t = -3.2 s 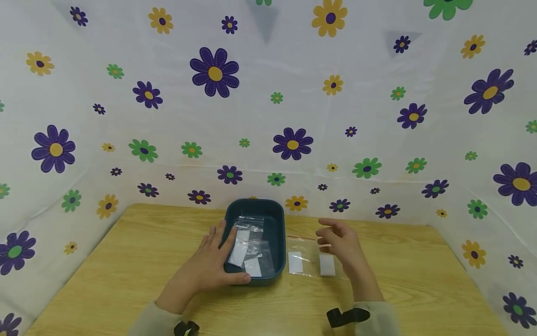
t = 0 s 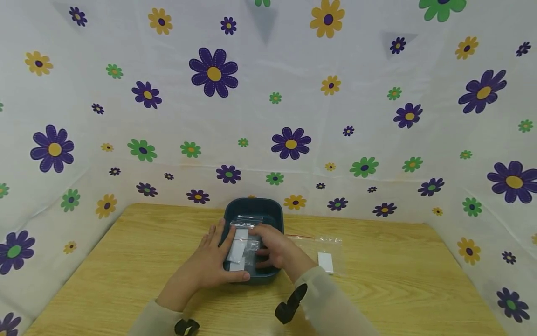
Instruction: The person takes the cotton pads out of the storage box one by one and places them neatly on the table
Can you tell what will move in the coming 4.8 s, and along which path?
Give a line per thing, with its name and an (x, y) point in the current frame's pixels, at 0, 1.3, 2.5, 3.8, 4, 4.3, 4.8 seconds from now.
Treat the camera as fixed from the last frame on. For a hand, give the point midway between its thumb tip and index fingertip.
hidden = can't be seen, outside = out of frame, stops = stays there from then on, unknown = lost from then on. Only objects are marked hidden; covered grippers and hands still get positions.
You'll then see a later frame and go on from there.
cotton pad in clear zip bag: (241, 245) (241, 240) (272, 228) (314, 228) (316, 228) (321, 227) (329, 227)
right hand: (246, 225) (238, 232) (269, 222) (310, 222) (311, 221) (316, 221) (323, 220)

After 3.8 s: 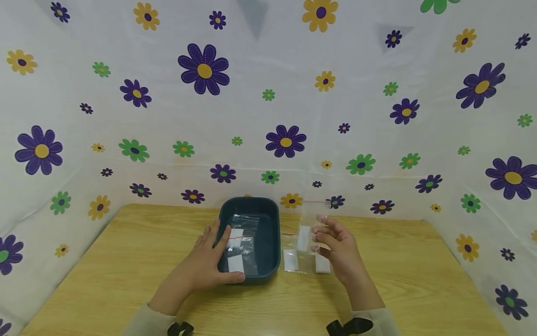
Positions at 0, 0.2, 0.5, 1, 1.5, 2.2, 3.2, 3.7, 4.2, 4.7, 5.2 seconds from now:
cotton pad in clear zip bag: (310, 228) (312, 227) (318, 227) (326, 226) (332, 227) (339, 232) (352, 240) (356, 243) (358, 245) (358, 250) (357, 254)
right hand: (306, 221) (308, 220) (312, 220) (320, 219) (326, 220) (330, 222) (343, 227) (347, 230) (348, 231) (351, 238) (355, 243)

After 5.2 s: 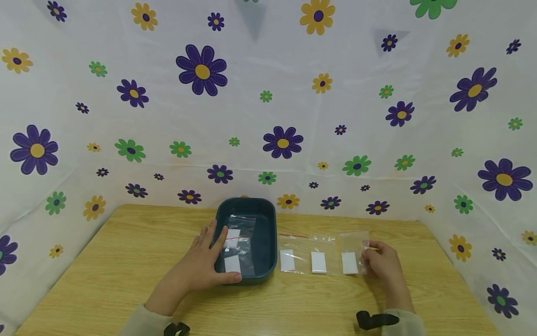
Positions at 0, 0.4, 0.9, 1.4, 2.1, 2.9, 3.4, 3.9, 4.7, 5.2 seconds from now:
right hand: (351, 243) (352, 244) (352, 245) (352, 249) (349, 242) (321, 228) (305, 229) (289, 227) (243, 224) (241, 223)

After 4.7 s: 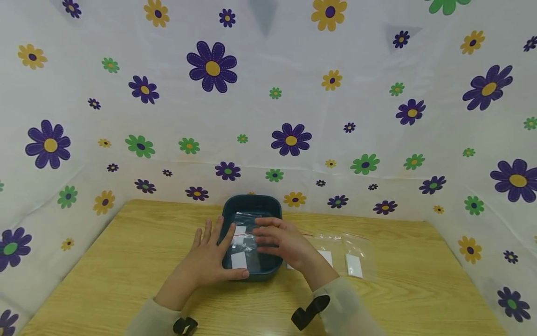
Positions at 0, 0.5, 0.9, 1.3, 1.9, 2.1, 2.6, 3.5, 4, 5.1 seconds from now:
cotton pad in clear zip bag: (243, 253) (243, 253) (243, 253) (243, 253) (242, 253) (242, 253) (240, 250) (247, 245) (286, 233) (334, 235)
right hand: (250, 221) (248, 220) (247, 219) (246, 220) (246, 220) (246, 220) (241, 223) (243, 231) (282, 225) (328, 222)

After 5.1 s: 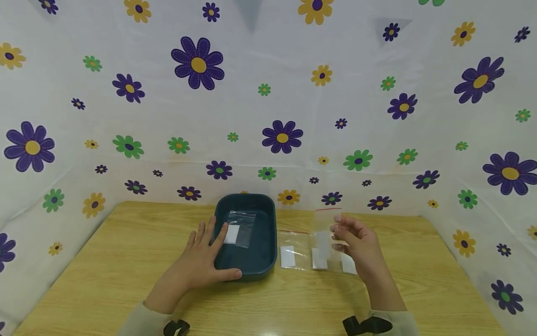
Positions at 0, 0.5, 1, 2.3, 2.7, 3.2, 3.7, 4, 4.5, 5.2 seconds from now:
cotton pad in clear zip bag: (327, 233) (334, 235) (340, 236) (363, 241) (372, 244) (380, 247) (386, 253) (390, 256) (387, 259) (386, 260)
right hand: (322, 220) (328, 220) (333, 221) (357, 223) (364, 227) (372, 231) (377, 236) (378, 238) (382, 244) (384, 245)

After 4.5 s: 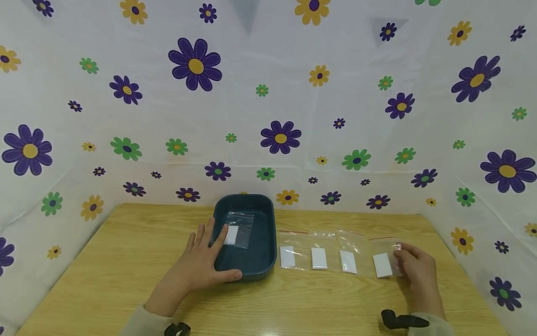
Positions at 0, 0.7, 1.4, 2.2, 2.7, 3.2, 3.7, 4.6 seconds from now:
right hand: (381, 243) (383, 244) (385, 245) (370, 230) (344, 223) (328, 224) (319, 224) (307, 221)

